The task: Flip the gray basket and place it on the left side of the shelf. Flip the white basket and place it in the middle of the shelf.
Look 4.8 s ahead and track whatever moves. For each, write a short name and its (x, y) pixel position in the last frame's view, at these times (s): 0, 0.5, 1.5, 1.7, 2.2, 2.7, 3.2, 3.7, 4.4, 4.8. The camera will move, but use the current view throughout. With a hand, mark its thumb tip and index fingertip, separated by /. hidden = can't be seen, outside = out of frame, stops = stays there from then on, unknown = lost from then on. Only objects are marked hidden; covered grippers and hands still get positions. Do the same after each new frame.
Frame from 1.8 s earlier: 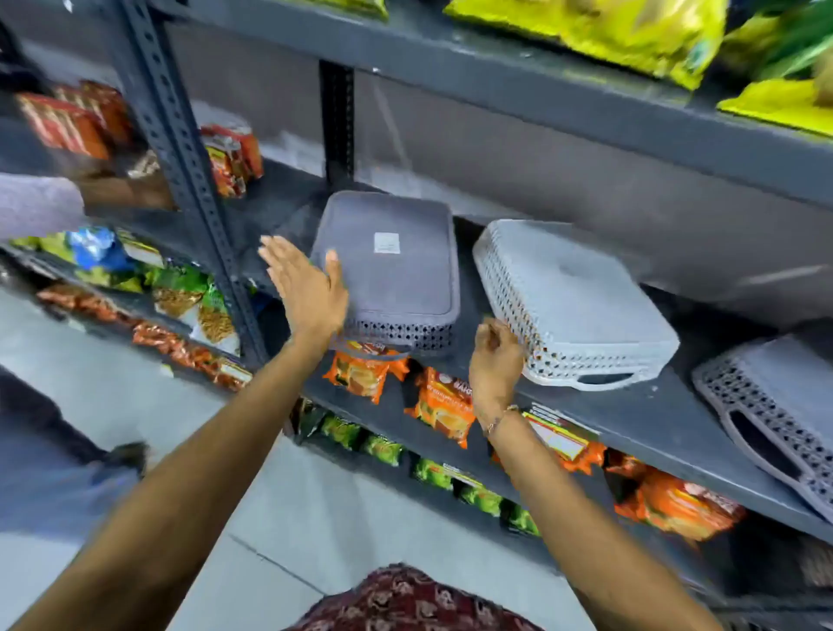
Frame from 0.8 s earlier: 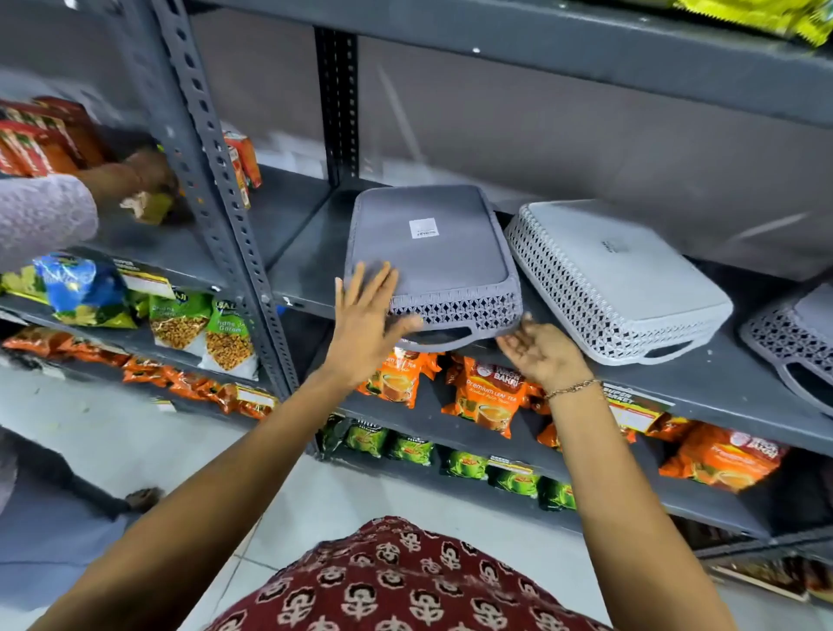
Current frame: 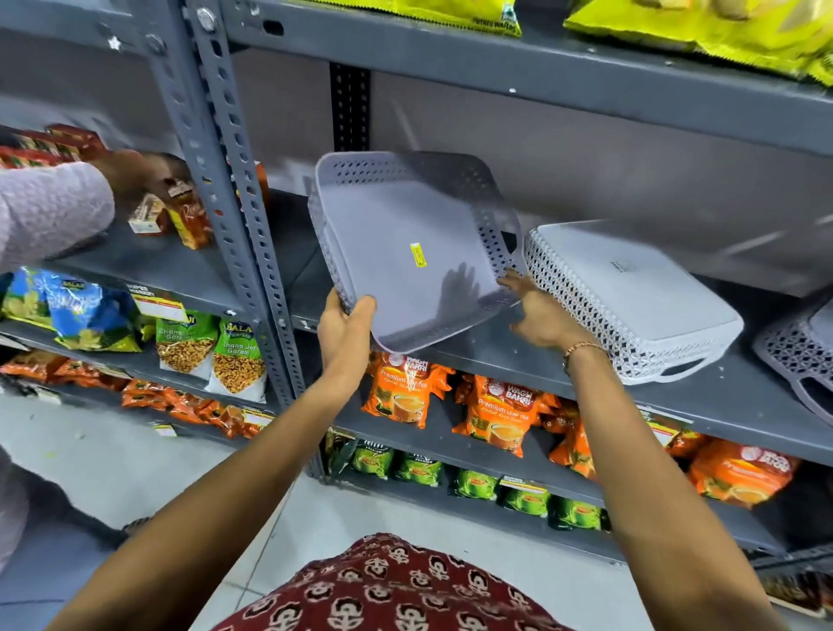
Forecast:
gray plastic basket: (416, 247) (405, 271) (415, 263) (388, 263) stops
white plastic basket: (633, 301) (633, 301) (633, 301) (633, 301) (633, 301) (632, 295) (672, 284) (639, 267) (628, 297) (640, 302)
left hand: (371, 303)/(369, 288) (355, 271)/(329, 249) (381, 310)/(378, 300) (430, 300)/(427, 275) (625, 342)/(631, 287) (680, 380)/(684, 318) (665, 367)/(673, 288) (669, 317)/(617, 296) (690, 354)/(647, 351) (645, 356)/(645, 355)
right hand: (519, 327)/(497, 282) (483, 301)/(484, 294) (433, 302)/(451, 308) (466, 281)/(466, 286) (755, 314)/(741, 310) (755, 361)/(753, 367) (798, 327)/(791, 321) (751, 354)/(703, 320) (703, 352)/(693, 348) (691, 354)/(683, 353)

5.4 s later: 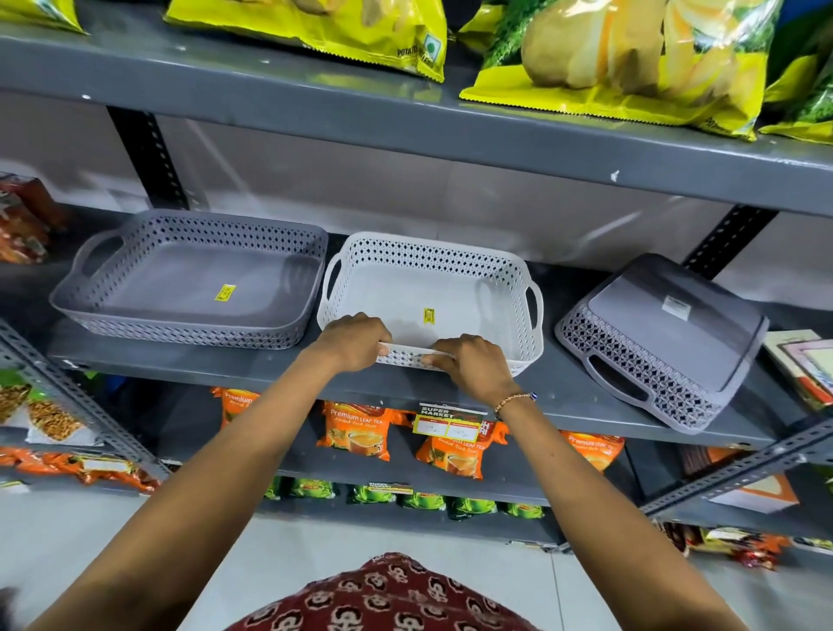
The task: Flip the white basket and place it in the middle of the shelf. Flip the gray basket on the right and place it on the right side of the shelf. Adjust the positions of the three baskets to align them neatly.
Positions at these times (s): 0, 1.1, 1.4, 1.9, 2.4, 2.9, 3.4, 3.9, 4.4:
white plastic basket: (431, 303) (425, 304) (425, 304) (425, 304) (425, 304) (425, 304) (425, 304) (434, 304) (448, 310)
gray plastic basket: (662, 340) (662, 340) (633, 328) (649, 303) (613, 324) (620, 318) (618, 323) (629, 326) (638, 329)
left hand: (379, 348)/(383, 354) (651, 375)/(650, 333) (648, 409)/(664, 335) (694, 327)/(647, 302) (632, 315)/(573, 315) (659, 383)/(639, 376) (615, 377)/(602, 369) (541, 371)/(516, 333) (519, 376)/(524, 359)
right hand: (430, 355)/(429, 347) (753, 412)/(768, 414) (735, 398)/(724, 397) (724, 400)/(717, 353) (701, 382)/(696, 379) (693, 373)/(694, 371) (670, 381)/(679, 382) (624, 386)/(622, 365) (624, 382)/(608, 367)

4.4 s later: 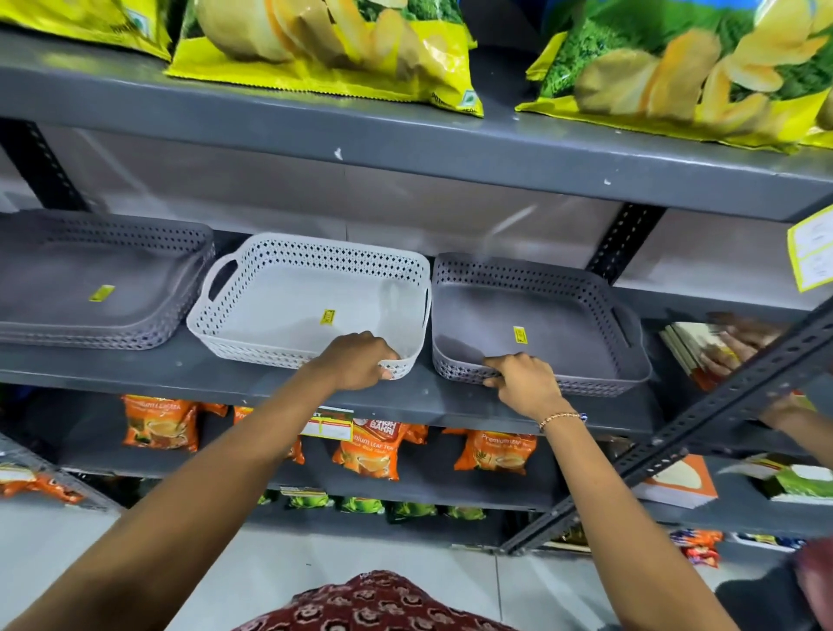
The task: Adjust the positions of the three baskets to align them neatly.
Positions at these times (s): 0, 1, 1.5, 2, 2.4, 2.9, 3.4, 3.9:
gray plastic basket: (94, 280) (94, 280) (94, 280) (94, 280) (124, 280) (144, 292) stops
white plastic basket: (315, 306) (317, 301) (317, 300) (300, 302) stops
left hand: (382, 371)/(396, 355) (386, 367)/(400, 351) (403, 365)/(404, 347) (261, 313)/(266, 282) (133, 349)/(140, 327) (149, 350)/(148, 347) stops
right hand: (492, 376)/(482, 361) (492, 376)/(481, 360) (468, 347)/(480, 360) (273, 312)/(287, 323) (213, 350)/(232, 341) (238, 355)/(233, 341) stops

